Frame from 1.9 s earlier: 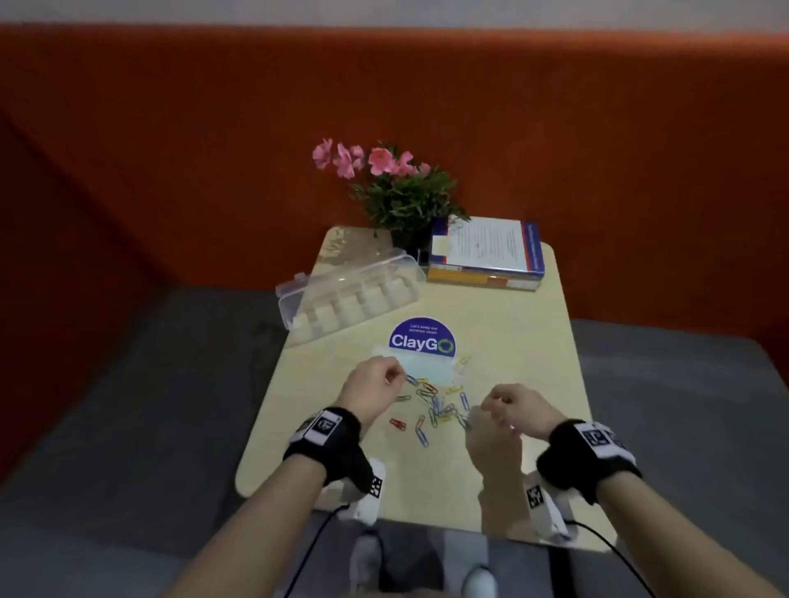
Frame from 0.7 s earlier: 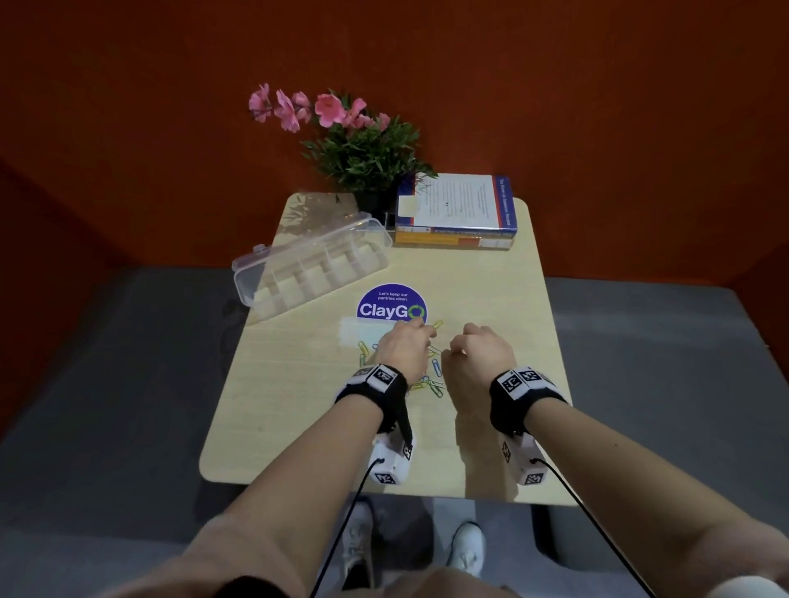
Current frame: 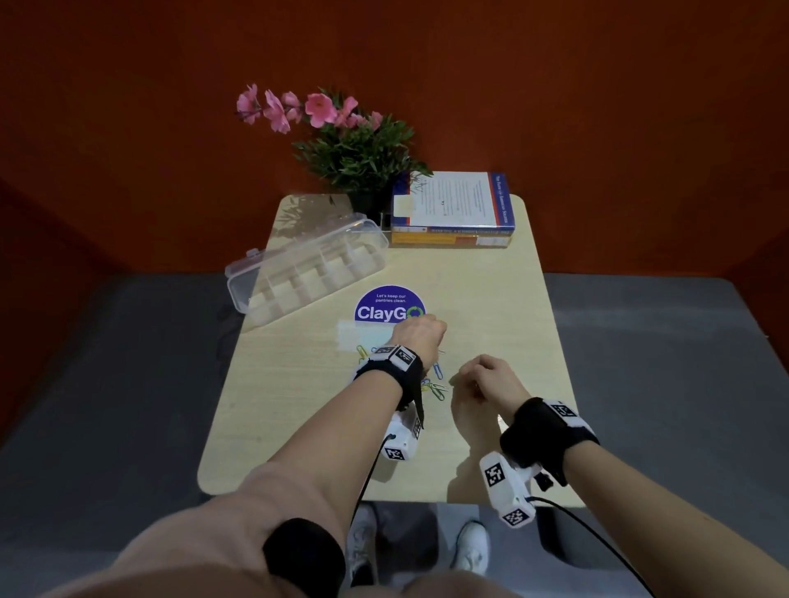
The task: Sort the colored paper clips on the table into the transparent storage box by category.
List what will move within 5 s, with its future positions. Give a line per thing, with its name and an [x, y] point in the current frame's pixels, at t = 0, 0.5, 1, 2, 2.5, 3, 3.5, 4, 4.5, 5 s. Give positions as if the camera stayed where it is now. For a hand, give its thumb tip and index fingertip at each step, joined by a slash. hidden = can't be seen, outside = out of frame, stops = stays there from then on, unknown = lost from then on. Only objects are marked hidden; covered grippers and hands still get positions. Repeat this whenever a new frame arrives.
bunch of white paper clips: hidden hidden hidden hidden hidden [346, 391] [404, 382] [465, 371] [392, 367] [356, 341]
left hand: [426, 341]/[434, 341] [413, 316]/[418, 311] [355, 357]/[356, 359] [390, 360]/[382, 364] [309, 355]/[304, 370] [348, 375]/[354, 382] [402, 379]/[408, 370] [353, 366]/[373, 366] [284, 281]/[274, 290] [245, 268]/[253, 270]
right hand: [475, 378]/[462, 378] [442, 382]/[442, 384] [436, 392]/[446, 384] [425, 353]/[433, 367] [418, 377]/[408, 373] [424, 379]/[429, 383] [479, 385]/[488, 378] [457, 355]/[454, 360] [382, 364]/[372, 363] [365, 344]/[348, 332]

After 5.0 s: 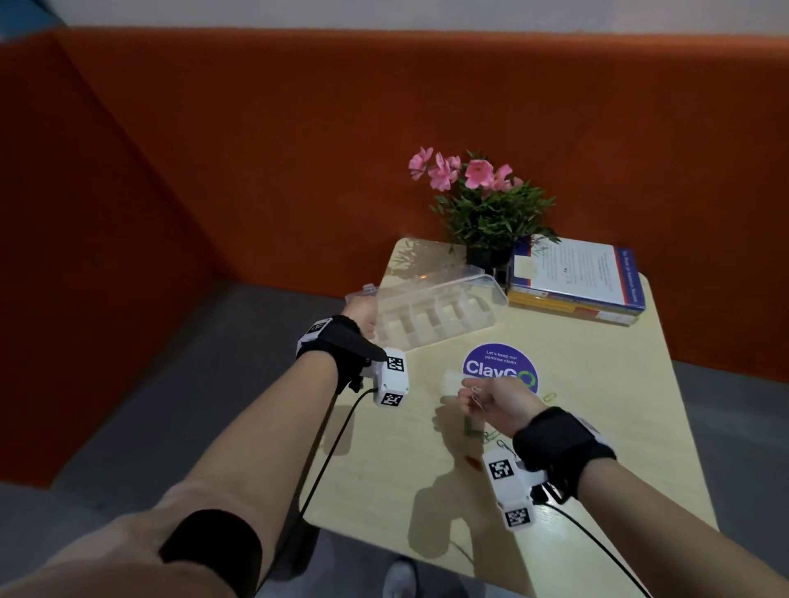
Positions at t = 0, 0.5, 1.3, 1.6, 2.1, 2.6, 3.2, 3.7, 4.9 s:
left hand: [377, 304]/[377, 306] [336, 380]/[349, 368] [466, 419]/[487, 405] [463, 410]/[473, 408] [461, 417]/[465, 417] [474, 399]/[495, 404] [503, 410]/[504, 407] [503, 405]/[500, 401] [422, 442]/[436, 449]
right hand: [485, 404]/[468, 387] [388, 315]/[385, 309] [560, 453]/[547, 440] [570, 442]/[571, 434] [525, 426]/[525, 417] [544, 414]/[545, 418] [544, 400]/[547, 397] [554, 415]/[559, 414] [546, 478]/[547, 473]

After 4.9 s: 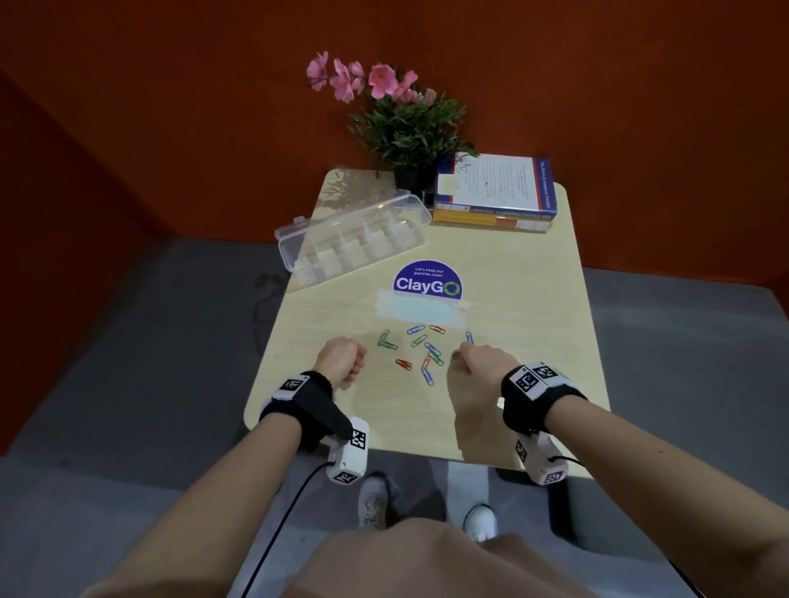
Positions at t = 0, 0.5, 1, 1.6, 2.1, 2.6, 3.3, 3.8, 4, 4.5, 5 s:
bunch of yellow paper clips: [355, 361] [331, 253] stops
left hand: [355, 352]/[367, 355] [324, 243]/[340, 241] [316, 218]/[319, 223] [300, 327]/[314, 320] [379, 353]/[389, 338] [396, 340]/[405, 329] [417, 324]/[419, 320] [412, 313]/[418, 316] [413, 321]/[416, 324] [430, 347]/[431, 339] [423, 337]/[425, 333]
right hand: [464, 366]/[466, 363] [463, 343]/[452, 337] [445, 310]/[434, 308] [336, 220]/[339, 225] [466, 306]/[448, 308] [476, 342]/[478, 341] [477, 336]/[481, 338] [483, 324]/[487, 333] [467, 352]/[468, 350] [462, 356]/[463, 352] [464, 352]/[478, 349]

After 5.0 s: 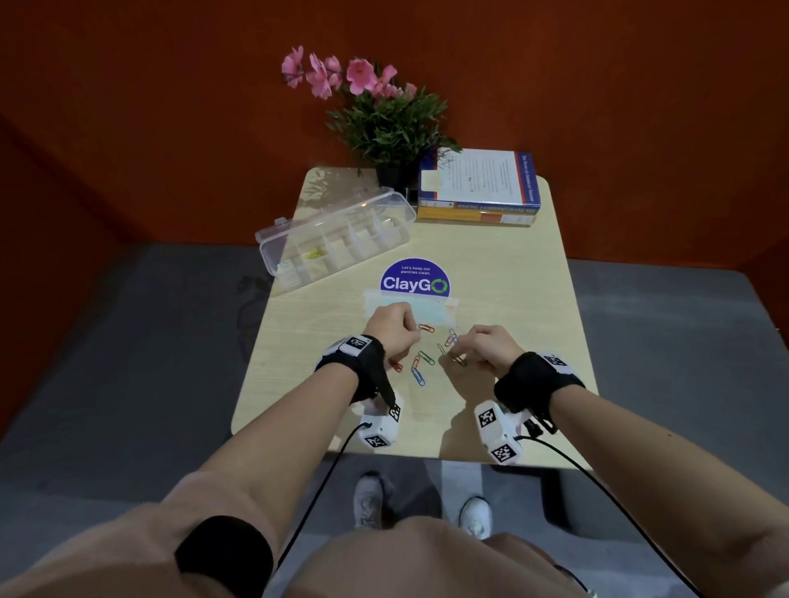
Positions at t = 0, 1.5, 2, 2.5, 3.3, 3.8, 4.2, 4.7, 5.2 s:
bunch of blue paper clips: hidden [360, 303] [335, 250] [337, 248] stops
left hand: [412, 337]/[415, 333] [360, 284]/[358, 288] [329, 236]/[344, 235] unknown
right hand: [455, 351]/[468, 347] [465, 317]/[476, 321] [457, 321]/[448, 327] [460, 334]/[453, 341] [362, 219]/[357, 212] [398, 264]/[380, 265] [413, 327]/[413, 322] [422, 330]/[416, 321] [453, 338]/[451, 331]

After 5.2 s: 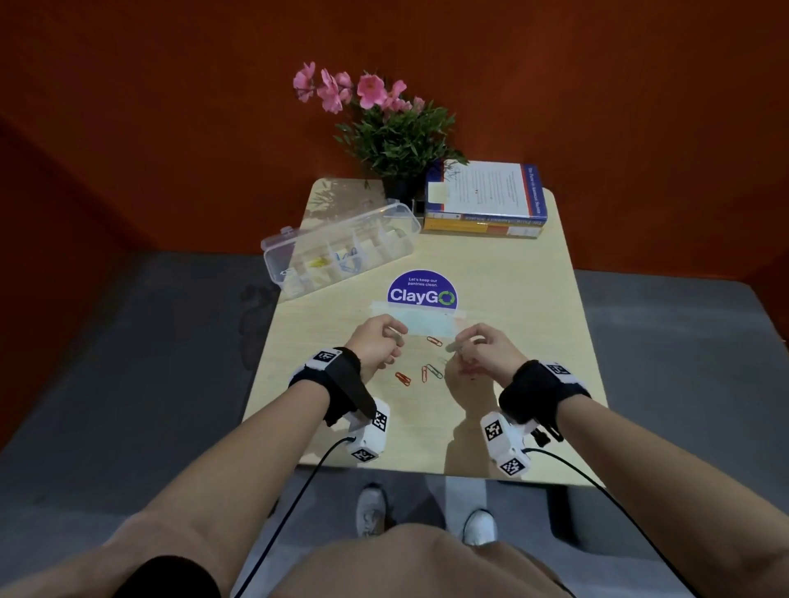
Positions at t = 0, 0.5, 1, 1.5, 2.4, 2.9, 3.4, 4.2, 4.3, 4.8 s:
bunch of green paper clips: hidden hidden hidden [521, 361] [463, 293] [471, 307] [429, 280] [371, 243] stops
bunch of red paper clips: [403, 379] [403, 379] [403, 379] [403, 379] [403, 379] [403, 379] [403, 379] [403, 379] [403, 379] [408, 363]
left hand: [384, 345]/[406, 339] [402, 329]/[403, 344] [455, 370]/[454, 362] [468, 372]/[460, 368] [359, 242]/[349, 242] unknown
right hand: [461, 352]/[460, 344] [436, 368]/[438, 361] [489, 380]/[495, 384] [507, 353]/[511, 349] [454, 280]/[448, 277] [460, 292]/[452, 289] [415, 240]/[407, 238] [469, 325]/[469, 326] [471, 348]/[468, 350] [455, 356]/[462, 365]

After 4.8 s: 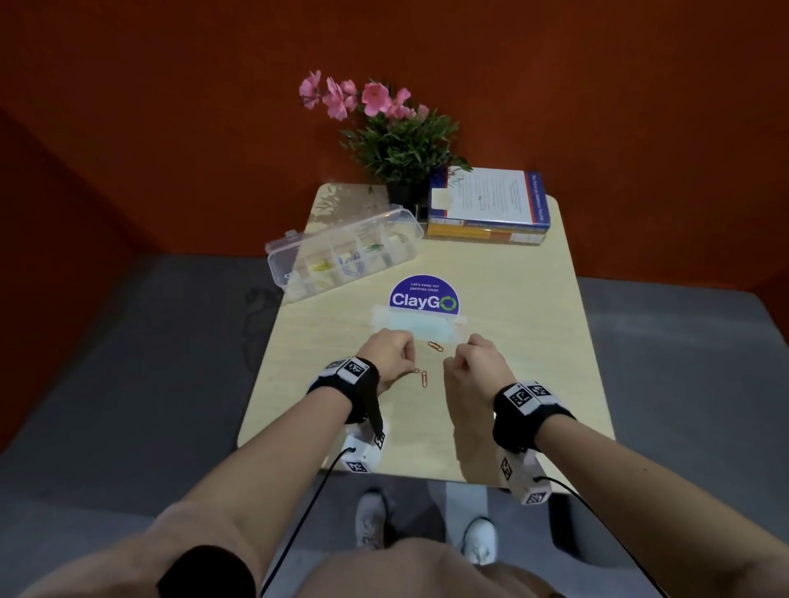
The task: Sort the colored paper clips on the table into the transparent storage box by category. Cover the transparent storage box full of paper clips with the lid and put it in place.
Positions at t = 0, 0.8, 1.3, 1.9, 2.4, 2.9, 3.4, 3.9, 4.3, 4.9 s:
transparent storage box with hinged lid: [346, 252] [346, 252] [346, 252] [346, 252] [346, 252] [346, 252] [346, 252] [346, 252] [346, 255] [355, 278]
bunch of red paper clips: [408, 367] [413, 357] [414, 366] hidden hidden [394, 232] stops
left hand: [414, 367]/[412, 361] [415, 364]/[423, 354] [422, 373]/[419, 363] [428, 384]/[422, 383] [409, 349]/[406, 353] [392, 227]/[397, 225] [397, 216]/[408, 211] [318, 246]/[329, 245] [278, 238]/[258, 244] [281, 269]/[278, 260]
right hand: [456, 361]/[462, 371] [441, 346]/[436, 338] [443, 344]/[441, 349] [443, 352]/[435, 350] [443, 353]/[442, 351] [455, 356]/[448, 352] [478, 354]/[476, 348] [404, 217]/[394, 219] [395, 197]/[405, 202] [420, 223]/[412, 242]

